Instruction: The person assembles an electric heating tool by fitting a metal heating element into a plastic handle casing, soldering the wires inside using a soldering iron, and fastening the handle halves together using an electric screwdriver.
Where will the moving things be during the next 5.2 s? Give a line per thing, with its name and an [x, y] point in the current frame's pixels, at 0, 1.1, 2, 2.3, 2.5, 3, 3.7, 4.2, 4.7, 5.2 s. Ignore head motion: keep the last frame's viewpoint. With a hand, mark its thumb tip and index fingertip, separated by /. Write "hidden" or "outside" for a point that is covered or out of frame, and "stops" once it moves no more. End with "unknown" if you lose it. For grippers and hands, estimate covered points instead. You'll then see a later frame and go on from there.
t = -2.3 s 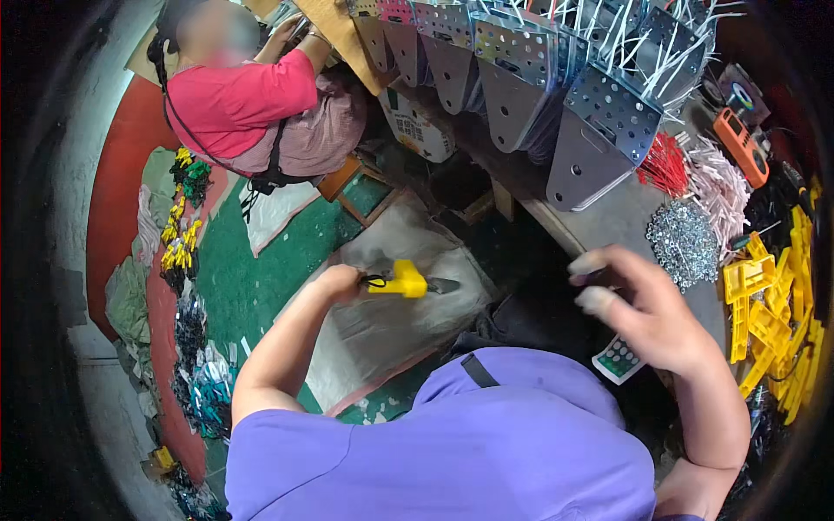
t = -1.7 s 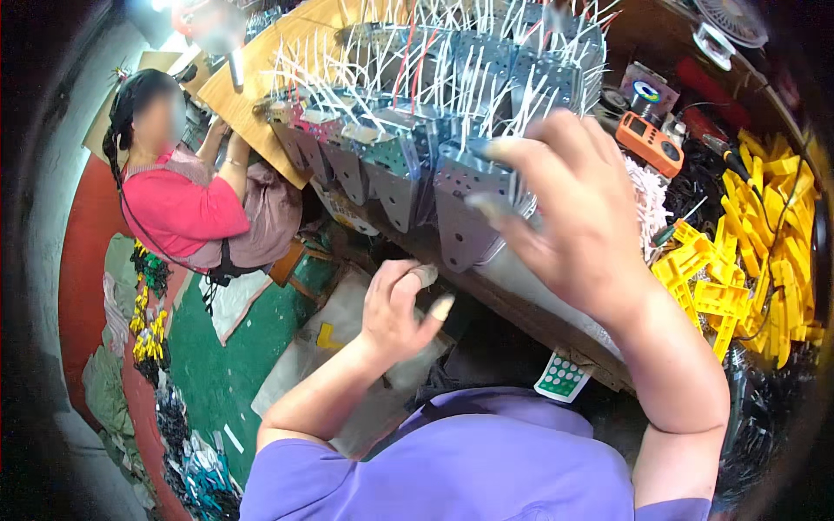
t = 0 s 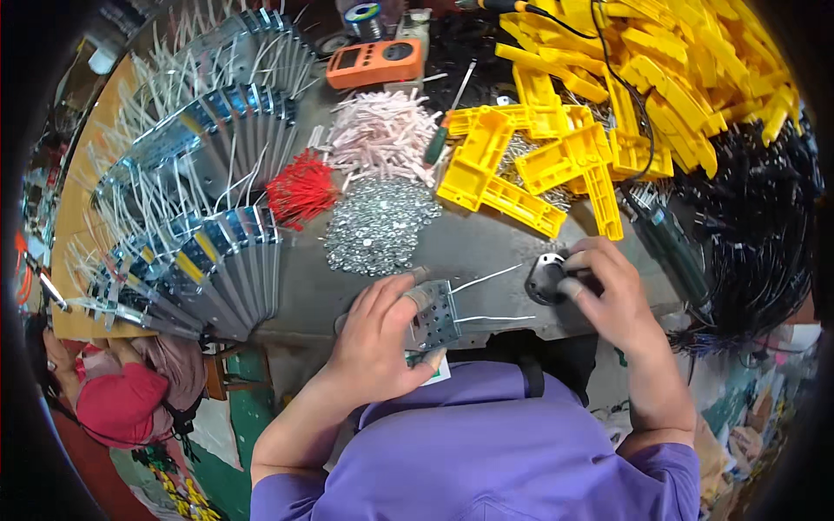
metal heating element with white wires: [427, 317] [367, 323] [372, 304] [393, 300] stops
black plastic spacer: [547, 279] [485, 297] [470, 285] [465, 280] [465, 280] [465, 280] [465, 280] [465, 280] hidden hidden
yellow plastic handle half: [576, 164] [576, 164] [513, 272] [488, 326] [497, 330] [488, 343] [488, 350] [488, 347] [499, 362] [462, 329]
left hand: [438, 353]/[429, 294] [463, 342]/[462, 270] [470, 372]/[446, 238] [475, 353]/[461, 294] [483, 357]/[469, 300] [474, 368]/[465, 310] [472, 373]/[464, 313] [470, 363]/[465, 309] [473, 381]/[494, 333] [441, 347]/[452, 308]
right hand: [568, 287]/[576, 266] [498, 331]/[506, 283] [559, 310]/[574, 274] [636, 246]/[633, 222] [644, 229]/[636, 208] [633, 215]/[630, 203] [622, 221]/[616, 208] [587, 276]/[608, 251] [547, 377]/[544, 359] [632, 232]/[630, 224]

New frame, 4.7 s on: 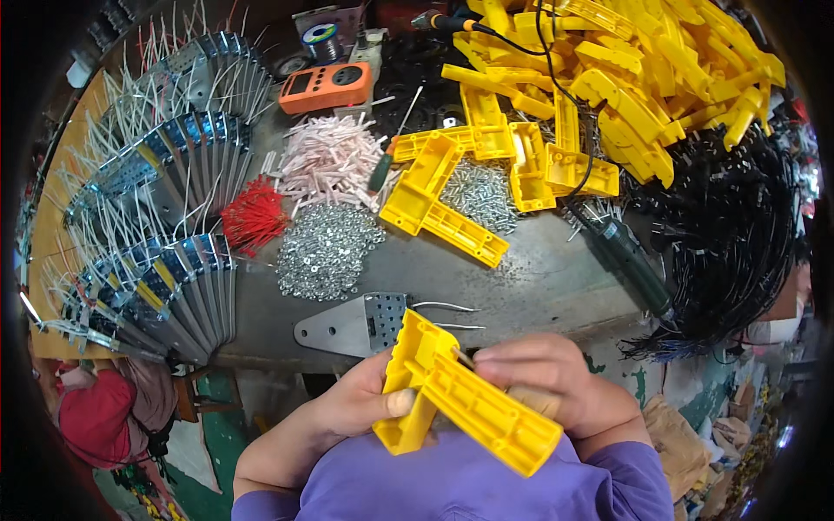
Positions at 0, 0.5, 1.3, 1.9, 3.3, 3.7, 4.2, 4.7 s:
metal heating element with white wires: [354, 326] [354, 326] [354, 326] [354, 326] [333, 330] [359, 344] [358, 346] [340, 344]
yellow plastic handle half: [443, 384] [405, 353] [437, 314] [430, 286] [452, 297] [464, 310] [455, 301] [452, 300]
dark green electric screwdriver: [629, 260] [629, 260] [629, 260] [629, 260] [629, 260] [629, 260] [626, 268] [582, 268]
left hand: [416, 403]/[442, 354] [385, 371]/[398, 331] [402, 334]/[430, 316] [389, 323]/[433, 320] [428, 361]/[432, 282] [431, 369]/[428, 293] [433, 365]/[427, 280] [435, 364]/[428, 285]
right hand: [492, 398]/[483, 382] [586, 246]/[584, 238] [464, 346]/[462, 317] [476, 300]/[473, 270] [503, 329]/[483, 293] [637, 290]/[660, 252] [668, 275]/[645, 228] [640, 244]/[612, 236]

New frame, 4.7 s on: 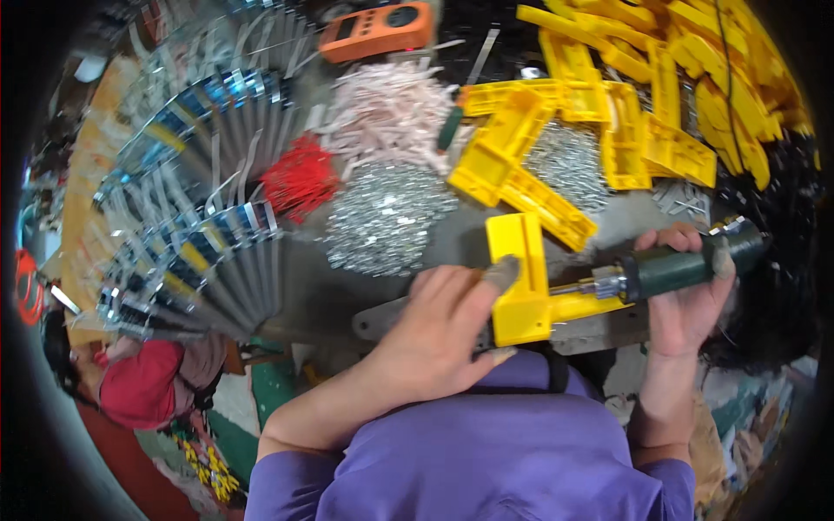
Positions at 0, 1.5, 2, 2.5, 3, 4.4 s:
metal heating element with white wires: [397, 320] [457, 329] [460, 329] [461, 330] [460, 328] [398, 316]
black plastic spacer: hidden [492, 319] [494, 324] [495, 325] [493, 323] [452, 295]
yellow plastic handle half: [528, 287] [529, 288] [532, 289] [531, 287] [528, 286] [485, 256]
dark green electric screwdriver: [671, 270] [677, 270] [676, 270] [676, 271] [678, 273] [689, 282]
left hand: [499, 351]/[503, 267] [457, 314]/[463, 274] [461, 311]/[466, 255] [466, 311]/[469, 260] [468, 311]/[469, 280] [333, 272]/[323, 250]
right hand: [730, 253]/[704, 236] [734, 263]/[704, 238] [730, 263]/[705, 240] [731, 269]/[705, 243] [733, 270]/[706, 246] [747, 283]/[725, 247]

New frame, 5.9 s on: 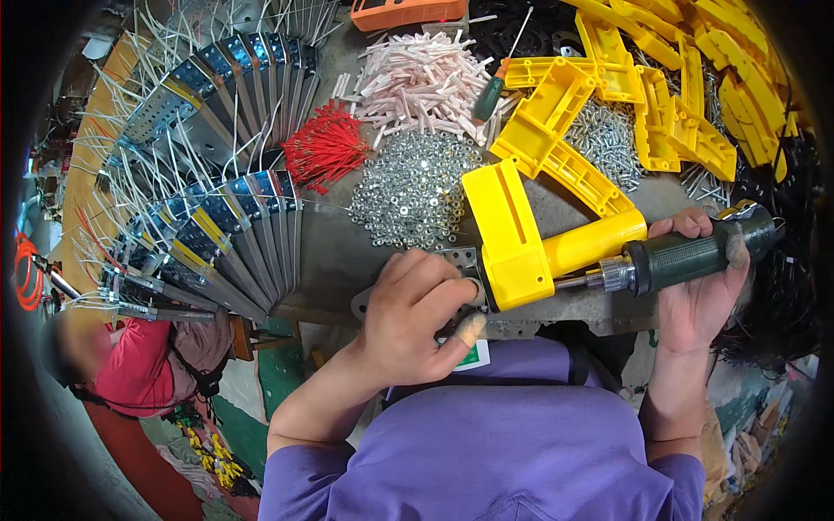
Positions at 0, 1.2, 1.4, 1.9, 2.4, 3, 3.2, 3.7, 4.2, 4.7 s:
metal heating element with white wires: [437, 284] [416, 296] [423, 274] [431, 275] [425, 270] [426, 281] stops
black plastic spacer: [485, 280] hidden hidden [455, 268] [453, 264] [483, 279] stops
yellow plastic handle half: [524, 242] [493, 259] [498, 262] [503, 266] [497, 265] [539, 292] stops
dark green electric screwdriver: [688, 255] [701, 226] [722, 250] stops
black power cord with plug: hidden hidden hidden hidden hidden [813, 283] [727, 243] [701, 234] [701, 245] [703, 248]
left hand: [466, 314]/[462, 297] [416, 302]/[411, 257] [410, 307]/[413, 277] [448, 309]/[425, 249] [443, 308]/[412, 240] [638, 400]/[653, 321] [547, 354]/[568, 303] [473, 142]/[498, 115] [454, 136]/[475, 97] [444, 170]/[427, 123]
right hand: [746, 247]/[712, 223] [707, 263]/[729, 227] [739, 253]/[763, 221] unknown

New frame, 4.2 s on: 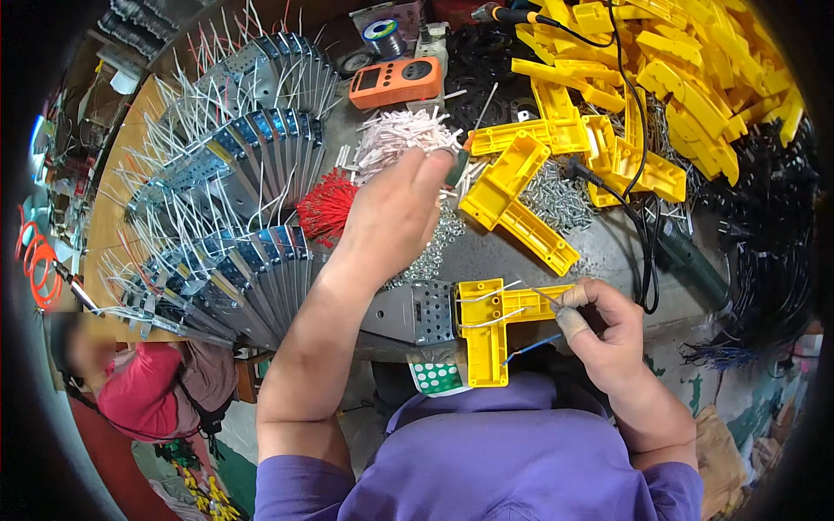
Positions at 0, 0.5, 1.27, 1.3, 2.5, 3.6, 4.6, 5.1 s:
white insulating sleeve: hidden hidden hidden hidden [446, 256] hidden [436, 245] [467, 297]
left hand: [431, 199]/[444, 167] [424, 227]/[409, 190] [479, 310]/[448, 258] [479, 311]/[448, 259] [432, 376]/[438, 355] [446, 254]/[473, 230] [446, 258]/[434, 220] [479, 315]/[445, 272]
right hand: [558, 317]/[559, 313] [548, 324]/[548, 314] [544, 336]/[541, 324] [543, 337]/[541, 325] [554, 340]/[555, 353] [550, 356]/[547, 348] [553, 335]/[554, 324] [547, 330]/[555, 319]

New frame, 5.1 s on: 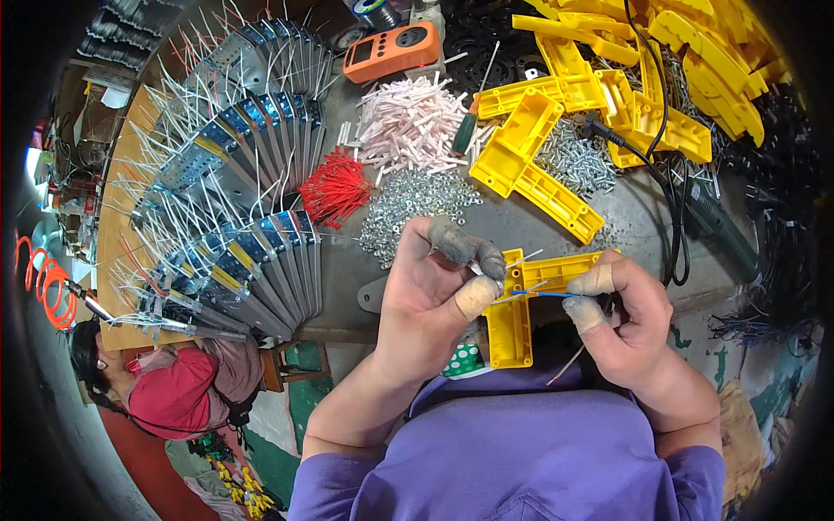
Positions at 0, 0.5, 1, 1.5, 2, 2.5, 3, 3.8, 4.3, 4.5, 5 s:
black power cord with plug: [676, 232] [677, 233] [672, 232] [674, 224] [673, 227] [673, 225] [671, 226] [672, 234] [668, 231] [669, 230] [666, 207]
left hand: [496, 292]/[456, 246] [506, 312]/[468, 284] [532, 340]/[538, 321] [444, 380]/[443, 362] [357, 253]/[337, 227] [347, 268]/[334, 243] [346, 278]/[328, 251] [535, 326]/[506, 270] [541, 330]/[521, 267] [542, 330]/[526, 270] [523, 326]/[488, 269]
right hand: [572, 306]/[581, 294] [562, 313]/[573, 303] [530, 360]/[541, 290] [574, 331]/[575, 324] [568, 343]/[568, 335] [567, 342]/[571, 336] [570, 343]/[571, 337] [564, 302]/[560, 286] [557, 321]/[548, 297] [572, 310]/[571, 293] [621, 278]/[617, 245]

